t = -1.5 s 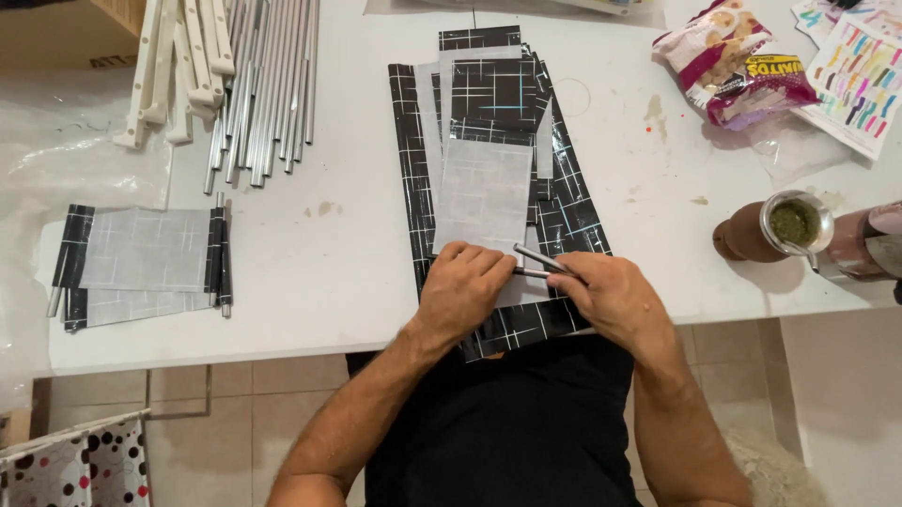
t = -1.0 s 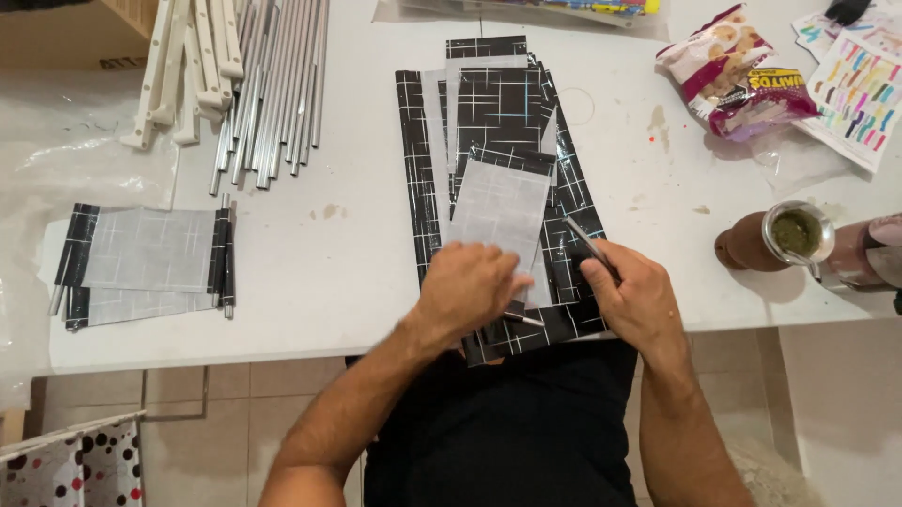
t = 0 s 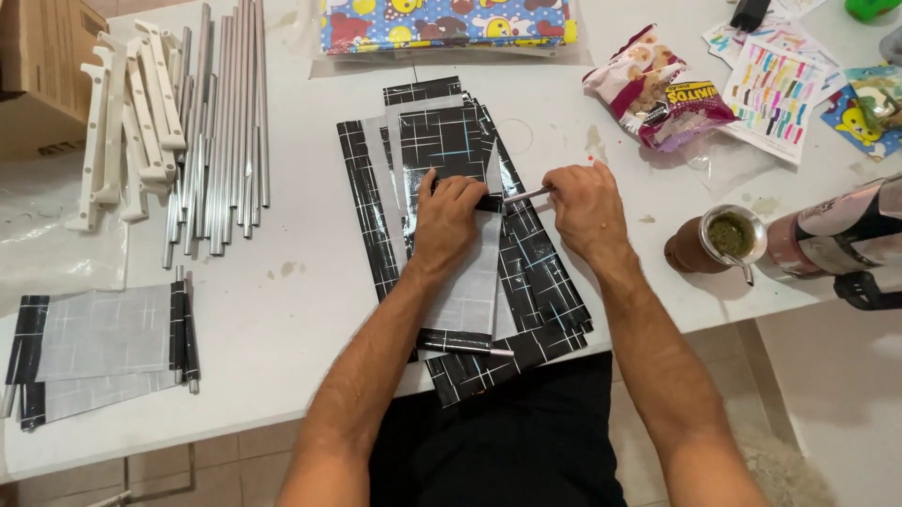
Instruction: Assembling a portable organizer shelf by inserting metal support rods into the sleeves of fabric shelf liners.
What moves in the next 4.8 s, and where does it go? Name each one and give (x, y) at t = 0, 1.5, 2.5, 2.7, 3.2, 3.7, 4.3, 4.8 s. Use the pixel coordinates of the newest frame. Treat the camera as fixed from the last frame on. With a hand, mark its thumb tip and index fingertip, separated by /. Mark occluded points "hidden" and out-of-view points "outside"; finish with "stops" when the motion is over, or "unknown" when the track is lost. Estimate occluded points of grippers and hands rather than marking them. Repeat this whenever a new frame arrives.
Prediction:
black and grey fabric shelf liner: (465, 275) (436, 262) (122, 336) stops
short metal rod: (543, 192) (369, 208) hidden hidden hidden hidden hidden hidden
left hand: (472, 195)/(490, 196) (397, 191)/(405, 176) (254, 225)/(247, 225) (303, 207)/(289, 194) (271, 213)/(264, 210) (240, 224)/(254, 225) (208, 226)/(202, 198) (232, 214)/(219, 216)
right hand: (554, 191)/(546, 187) (511, 235)/(512, 204) (503, 256)/(501, 245) stops

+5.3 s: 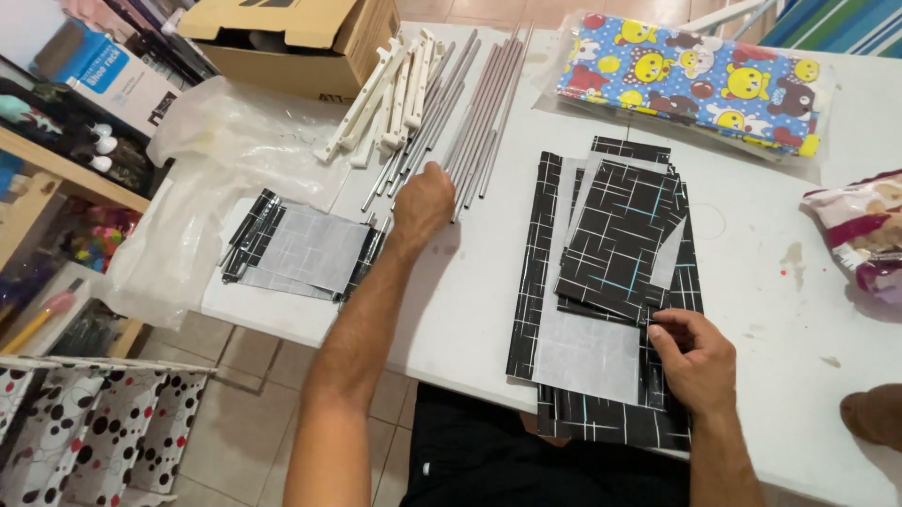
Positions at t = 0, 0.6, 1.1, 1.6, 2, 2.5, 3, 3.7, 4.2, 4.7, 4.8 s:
black and grey fabric shelf liner: (617, 237) (617, 237) (613, 228) (621, 225) (621, 224) (619, 229) (619, 228) (621, 232) (628, 245) (606, 244) (618, 259)
short metal rod: (427, 183) (705, 322) (752, 340) (736, 341) (725, 336) (716, 334) (708, 341) (716, 348) (698, 332) (684, 315) (680, 309)
short metal rod: hidden (687, 334) (722, 343) (700, 341) (692, 338) (688, 333) (683, 338) (684, 350) (646, 332) (702, 330) (686, 337)
left hand: (440, 175)/(438, 187) (632, 340)/(616, 345) (609, 300)/(619, 288) (620, 297)/(614, 293) (617, 294)/(609, 292) (610, 294)/(604, 294) (622, 311)/(619, 308) (624, 308)/(619, 307) (624, 320)/(623, 316) (634, 308)/(637, 308) (649, 323)/(651, 324)
right hand: (655, 329)/(655, 317) (651, 345)/(639, 307) (703, 350)/(700, 331) (689, 346)/(685, 331) (680, 345)/(674, 327) (676, 341)/(669, 325) (672, 344)/(668, 331) (677, 357)/(670, 346) (650, 334)/(645, 326) (688, 336)/(688, 328) (674, 335)/(668, 327)

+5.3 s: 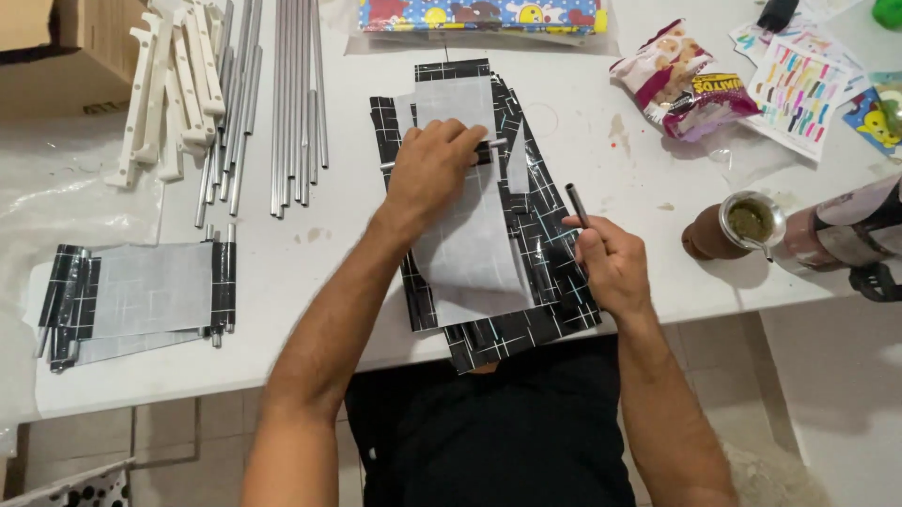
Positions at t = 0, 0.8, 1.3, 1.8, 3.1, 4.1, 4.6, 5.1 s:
black and grey fabric shelf liner: (462, 225) (454, 215) (455, 212) (458, 210) (464, 219) (269, 233) (138, 279) (175, 274)
short metal rod: (444, 155) (467, 122) (467, 122) (467, 122) (467, 122) (305, 294) (202, 284) (253, 265)
short metal rod: (586, 225) (569, 253) (566, 296) (559, 294) (512, 286) (204, 135) (45, 236) (101, 284)
left hand: (471, 147)/(483, 136) (508, 294)/(497, 274) (499, 285)/(492, 286) (495, 278)/(487, 281) (494, 286)/(492, 280) (167, 155)/(161, 144) (37, 223)/outside (321, 183)/(310, 161)
right hand: (585, 226)/(566, 222) (574, 258)/(564, 251) (571, 300)/(567, 292) (564, 297)/(556, 286) (537, 285)/(535, 266) (531, 257)/(525, 244) (517, 265)/(514, 248) (510, 271)/(510, 252)

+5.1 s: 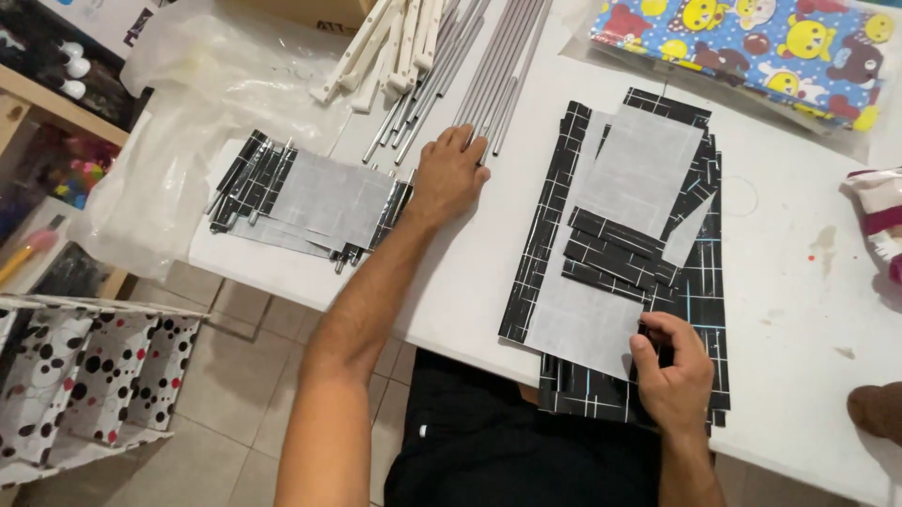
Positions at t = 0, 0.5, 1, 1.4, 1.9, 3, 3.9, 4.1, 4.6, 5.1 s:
black and grey fabric shelf liner: (640, 175) (640, 175) (640, 175) (640, 175) (640, 175) (647, 179) (632, 201) (635, 205) (628, 252) (597, 276)
short metal rod: hidden hidden (471, 144) (670, 286) (639, 292) (701, 315) (659, 314) (650, 303) (615, 317) (582, 350)
short metal rod: hidden hidden hidden hidden (411, 106) (708, 328) (666, 327) (677, 332) (682, 314) (711, 303)
long metal rod: (519, 70) (519, 70) (538, 56) (531, 66) stops
left hand: (483, 170)/(482, 146) (471, 157)/(475, 161) (477, 161)/(477, 176) (547, 231)/(531, 240) (425, 110)/(413, 109) (642, 246)/(636, 244) (606, 264)/(601, 266) (612, 275)/(604, 274) (632, 324)/(638, 324) (634, 265)/(632, 256)
right hand: (638, 336)/(645, 317) (632, 336)/(639, 321) (629, 339)/(640, 323) (660, 283)/(631, 299) (627, 302)/(615, 316) (704, 320)/(674, 306) (661, 329)/(654, 314) (673, 333)/(667, 318) (656, 304)/(653, 314) (712, 306)/(702, 303)

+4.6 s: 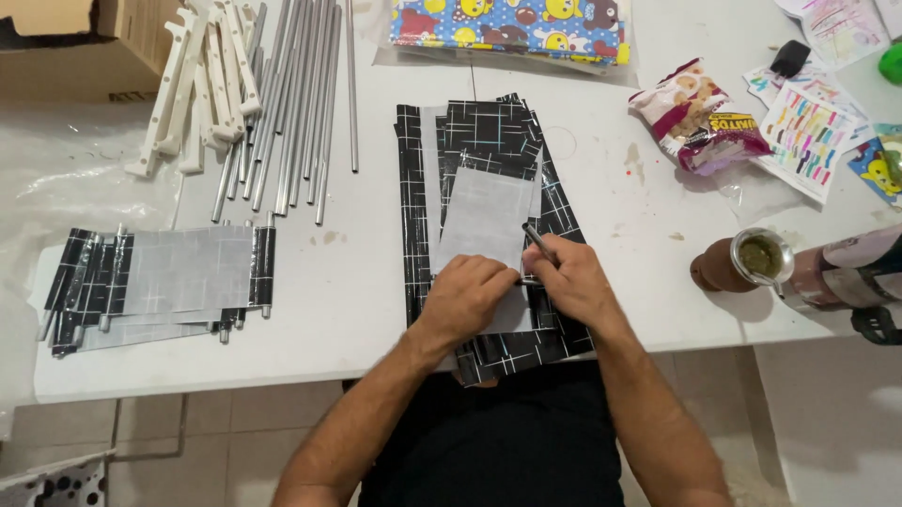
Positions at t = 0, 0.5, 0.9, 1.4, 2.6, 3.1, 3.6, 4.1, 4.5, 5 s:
black and grey fabric shelf liner: (485, 220) (473, 249) (479, 251) (479, 252) (480, 260) (476, 255) (282, 260) (171, 276) stops
short metal rod: (493, 279) (483, 319) (483, 319) (483, 319) (483, 319) (483, 308) (323, 296) (250, 271) hidden hidden
short metal rod: (550, 255) (567, 237) (569, 214) (543, 184) (502, 177) (480, 184) (172, 217) (91, 284) stops
left hand: (510, 280)/(517, 277) (499, 228)/(495, 222) (489, 181)/(500, 174) (487, 179)/(503, 167) (501, 175)/(513, 177) (496, 180)/(505, 180) (169, 221)/(158, 197) (220, 204)/(206, 180) (321, 142)/(308, 131) (289, 133)/(282, 121)
right hand: (524, 255)/(527, 264) (566, 240)/(561, 240) (570, 224)/(566, 211) (554, 191)/(547, 181) (544, 156)/(548, 151) (545, 187)/(555, 151) (538, 276)/(543, 246) (527, 280)/(534, 251) (526, 285)/(532, 264) (526, 287)/(533, 264)

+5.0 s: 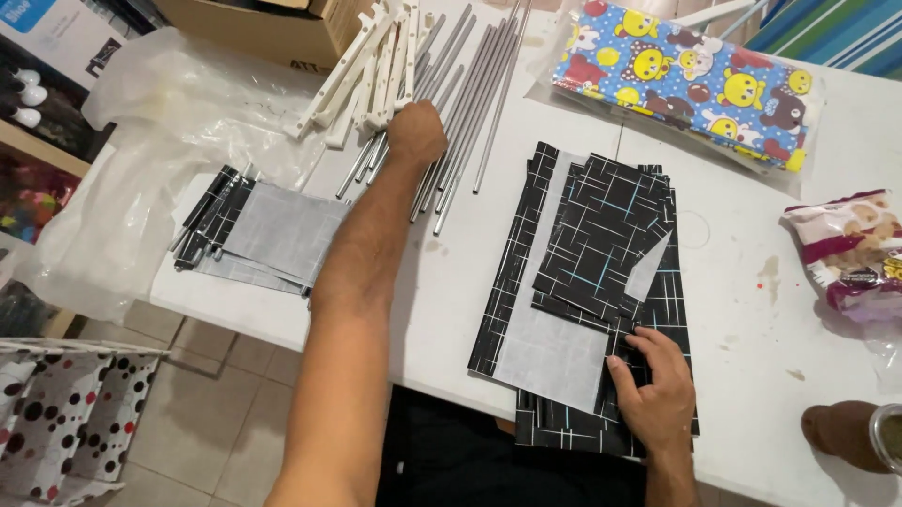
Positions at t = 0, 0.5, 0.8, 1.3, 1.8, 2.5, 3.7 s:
short metal rod: (440, 96) (410, 123) (410, 74) (405, 103) (413, 131) (410, 122) (598, 372)
short metal rod: hidden hidden hidden hidden hidden (363, 159) (612, 382)
left hand: (426, 132)/(424, 119) (416, 143)/(398, 145) (377, 131)/(378, 144) (389, 145)/(391, 145) (396, 154)/(404, 160) (411, 134)/(394, 140) (598, 413)/(606, 408)
right hand: (613, 359)/(626, 339) (612, 360)/(626, 342) (611, 360)/(625, 341) (607, 359)/(622, 344) (611, 360)/(623, 343) (612, 359)/(622, 343) (601, 395)/(571, 387)

